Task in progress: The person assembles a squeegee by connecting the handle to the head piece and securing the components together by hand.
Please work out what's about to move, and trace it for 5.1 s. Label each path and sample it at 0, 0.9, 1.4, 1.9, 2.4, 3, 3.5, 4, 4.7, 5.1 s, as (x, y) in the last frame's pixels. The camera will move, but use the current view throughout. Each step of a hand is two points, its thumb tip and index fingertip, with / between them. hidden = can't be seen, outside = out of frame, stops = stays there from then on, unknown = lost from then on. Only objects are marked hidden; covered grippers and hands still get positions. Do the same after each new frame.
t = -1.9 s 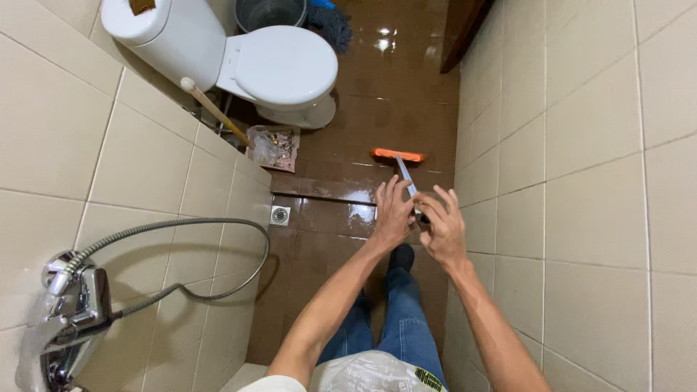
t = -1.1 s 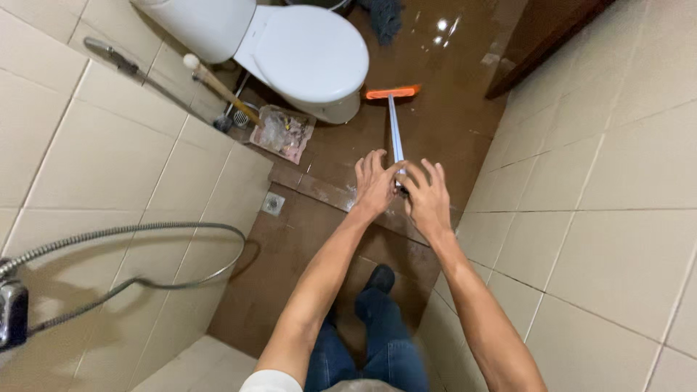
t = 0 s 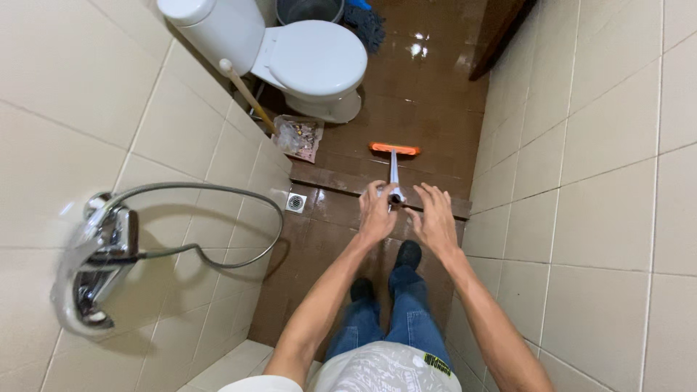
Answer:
orange floor squeegee with long handle: (394, 172) (336, 162) (372, 134) (410, 122) (353, 107) (275, 71) (251, 74) (296, 71) (427, 139) (408, 138)
left hand: (393, 210)/(394, 186) (327, 164)/(320, 160) (366, 136)/(359, 128) (404, 111)/(401, 107) (341, 97)/(336, 95) (264, 58)/(258, 56) (238, 69)/(232, 55) (287, 58)/(284, 54) (422, 136)/(417, 130) (403, 130)/(400, 129)
right hand: (410, 212)/(418, 187) (342, 170)/(334, 157) (381, 146)/(376, 132) (415, 135)/(418, 123) (368, 117)/(366, 112) (290, 87)/(289, 77) (266, 89)/(258, 74) (309, 89)/(308, 73) (428, 152)/(433, 140) (409, 147)/(411, 139)

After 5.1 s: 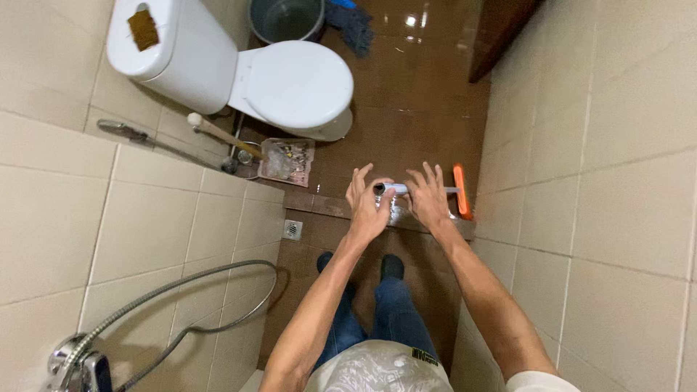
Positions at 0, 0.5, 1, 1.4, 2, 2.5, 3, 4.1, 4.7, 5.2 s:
orange floor squeegee with long handle: (402, 189) (327, 169) (235, 144) (208, 144) (277, 160) (415, 186) (377, 178) (195, 148) (203, 143) (344, 158)
left hand: (393, 191)/(390, 186) (314, 172)/(313, 164) (221, 145)/(221, 140) (191, 147)/(192, 140) (265, 163)/(266, 155) (409, 191)/(407, 181) (364, 178)/(363, 171) (178, 149)/(177, 144) (187, 143)/(184, 134) (339, 162)/(335, 152)
right hand: (405, 194)/(406, 184) (339, 177)/(336, 163) (257, 152)/(252, 139) (230, 153)/(218, 135) (301, 167)/(295, 150) (423, 195)/(423, 181) (389, 186)/(386, 174) (223, 156)/(214, 142) (228, 152)/(216, 133) (359, 167)/(355, 152)

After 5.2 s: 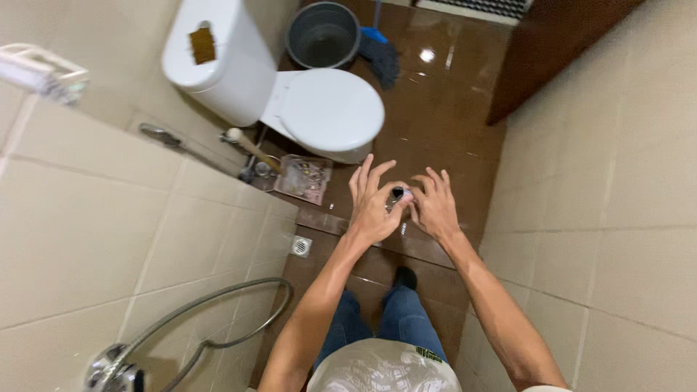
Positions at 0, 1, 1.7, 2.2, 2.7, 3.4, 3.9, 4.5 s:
orange floor squeegee with long handle: (404, 194) (410, 205) (273, 172) (276, 178) (377, 187) (420, 182) (361, 167) (279, 164)
left hand: (408, 199)/(403, 189) (411, 206)/(406, 199) (267, 173)/(259, 167) (265, 184)/(261, 174) (377, 191)/(371, 180) (416, 186)/(411, 177) (358, 168)/(355, 161) (272, 167)/(269, 158)
right hand: (411, 202)/(409, 188) (414, 216)/(415, 202) (291, 177)/(285, 163) (279, 184)/(276, 167) (389, 197)/(386, 179) (426, 189)/(424, 178) (371, 176)/(367, 164) (295, 171)/(287, 155)

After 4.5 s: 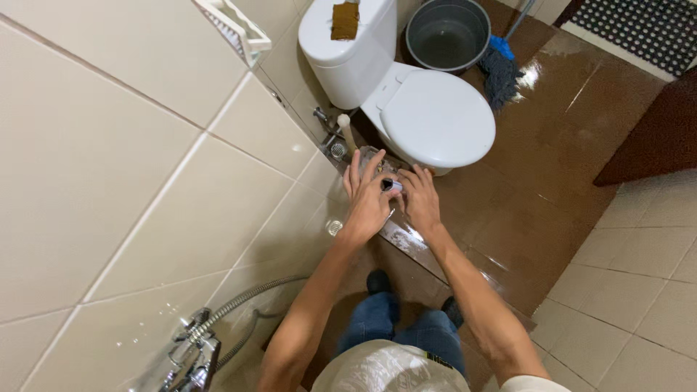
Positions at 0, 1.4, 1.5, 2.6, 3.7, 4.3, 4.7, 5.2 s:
orange floor squeegee with long handle: (394, 186) (576, 253) (586, 253) (470, 217) (358, 192) (457, 236) (564, 295) (548, 297)
left hand: (395, 192)/(394, 181) (590, 265)/(583, 250) (599, 265)/(591, 250) (478, 223)/(469, 213) (355, 201)/(353, 189) (461, 252)/(460, 237) (570, 308)/(571, 293) (550, 309)/(553, 296)
right hand: (401, 194)/(399, 176) (577, 262)/(576, 244) (588, 263)/(584, 243) (475, 220)/(468, 209) (366, 197)/(362, 177) (459, 242)/(461, 224) (557, 301)/(563, 288) (540, 303)/(546, 290)

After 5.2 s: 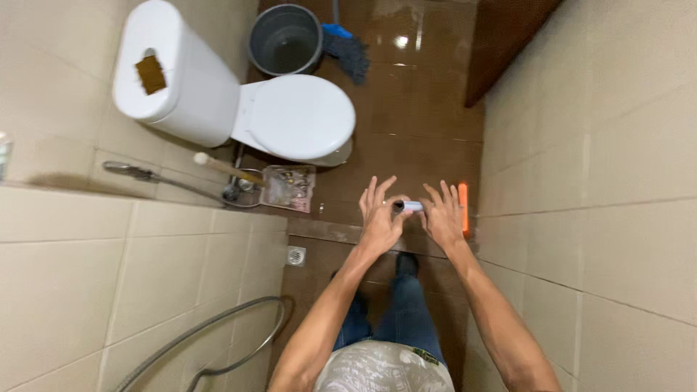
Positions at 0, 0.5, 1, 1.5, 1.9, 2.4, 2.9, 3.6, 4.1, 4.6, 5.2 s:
orange floor squeegee with long handle: (415, 206) (306, 198) (244, 187) (292, 209) (413, 241) (450, 254) (357, 233) (266, 203) (256, 215) (363, 221) (388, 211)
left hand: (408, 214)/(407, 203) (290, 205)/(290, 195) (230, 194)/(226, 181) (282, 221)/(281, 207) (406, 260)/(409, 243) (456, 271)/(450, 253) (349, 242)/(346, 232) (253, 218)/(251, 202) (243, 230)/(242, 215) (363, 229)/(359, 218) (369, 217)/(368, 210)
right hand: (422, 213)/(421, 201) (317, 207)/(317, 193) (263, 192)/(249, 175) (306, 212)/(303, 196) (418, 242)/(413, 227) (454, 253)/(451, 240) (369, 235)/(364, 223) (285, 205)/(271, 188) (277, 217)/(264, 198) (374, 223)/(372, 206) (397, 216)/(398, 205)

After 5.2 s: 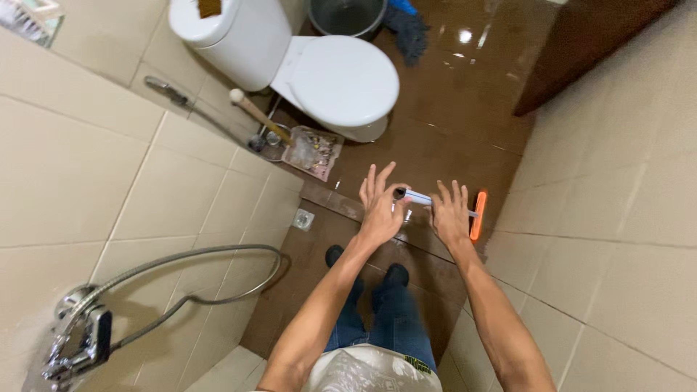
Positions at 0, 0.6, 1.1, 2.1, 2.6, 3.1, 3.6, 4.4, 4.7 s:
orange floor squeegee with long handle: (423, 199) (338, 166) (277, 147) (364, 177) (425, 203) (369, 181) (295, 160) (287, 152) (355, 163)
left hand: (405, 200)/(406, 192) (318, 169)/(316, 160) (256, 149)/(253, 138) (350, 181)/(350, 169) (411, 202)/(410, 194) (352, 180)/(350, 174) (276, 166)/(272, 155) (266, 154)/(268, 145) (345, 165)/(340, 154)
right hand: (428, 207)/(432, 196) (355, 175)/(355, 165) (300, 154)/(294, 138) (382, 188)/(378, 172) (431, 212)/(436, 204) (378, 191)/(384, 180) (319, 166)/(311, 151) (304, 163)/(300, 146) (372, 175)/(369, 158)

